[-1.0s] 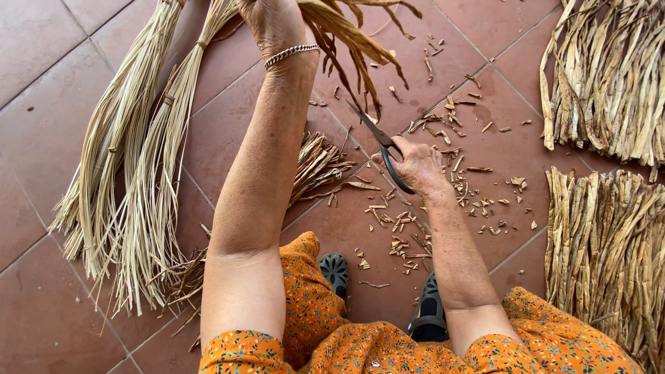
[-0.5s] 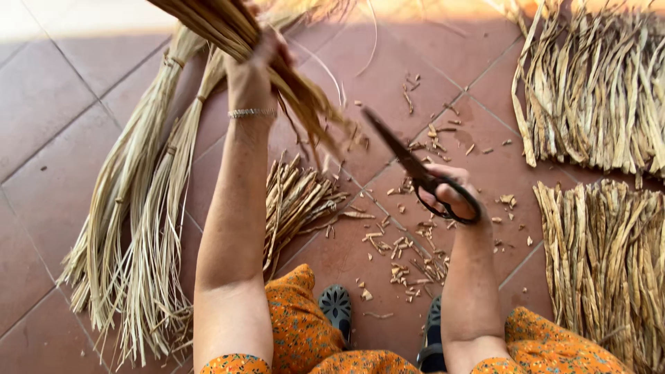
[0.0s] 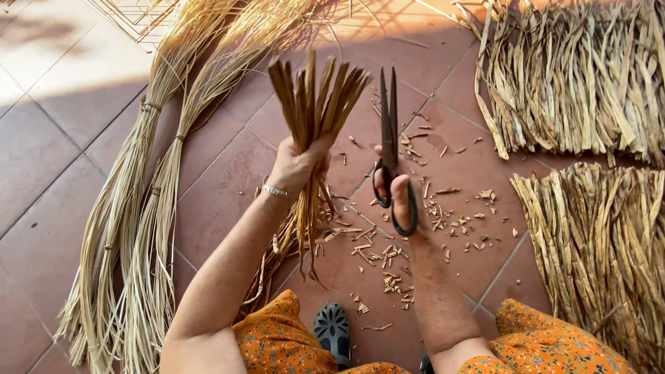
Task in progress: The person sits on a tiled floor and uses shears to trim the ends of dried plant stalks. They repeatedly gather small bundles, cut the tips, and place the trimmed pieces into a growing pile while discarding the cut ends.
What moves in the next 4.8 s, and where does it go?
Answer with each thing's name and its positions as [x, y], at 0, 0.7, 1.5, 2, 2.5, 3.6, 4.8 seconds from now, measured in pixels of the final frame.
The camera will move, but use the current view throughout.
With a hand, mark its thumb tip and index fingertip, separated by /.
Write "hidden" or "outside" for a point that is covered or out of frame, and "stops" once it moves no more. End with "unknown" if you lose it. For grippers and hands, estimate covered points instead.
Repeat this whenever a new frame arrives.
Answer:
bundle of dried brown stalks: [310, 143] [303, 175] [305, 176] [305, 174] [309, 173] [306, 171] [309, 176]
black-handled shears: [391, 158] [360, 172] [359, 174] [377, 169] [354, 180] [351, 179] [360, 173]
left hand: [327, 136]/[325, 150] [324, 179]/[320, 174] [321, 176]/[321, 180] [319, 174]/[320, 176] [323, 171]/[319, 166] [318, 169]/[316, 166] [314, 163]/[320, 175]
right hand: [403, 181]/[376, 147] [367, 179]/[352, 167] [365, 181]/[353, 169] [378, 176]/[364, 177] [360, 187]/[349, 174] [357, 186]/[347, 173] [362, 186]/[351, 169]

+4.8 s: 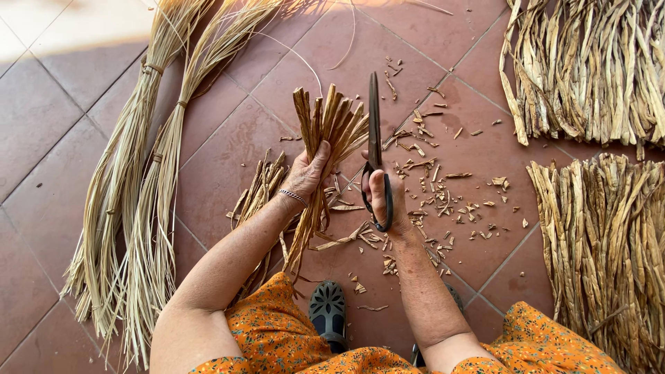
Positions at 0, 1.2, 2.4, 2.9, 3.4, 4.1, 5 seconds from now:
bundle of dried brown stalks: [320, 158] [330, 160] [325, 150] [323, 155] [327, 157] [287, 127] hidden
black-handled shears: [375, 158] [370, 160] [380, 159] [382, 156] [383, 158] [374, 177] [475, 193]
left hand: [326, 145]/[331, 158] [339, 151]/[345, 163] [340, 152]/[338, 149] [342, 159]/[340, 148] [346, 162]/[343, 153] [307, 123]/[303, 127] unknown
right hand: [377, 172]/[365, 154] [371, 168]/[366, 164] [391, 168]/[368, 152] [386, 167]/[374, 154] [386, 166]/[375, 157] [365, 187]/[376, 181] [462, 213]/[481, 200]

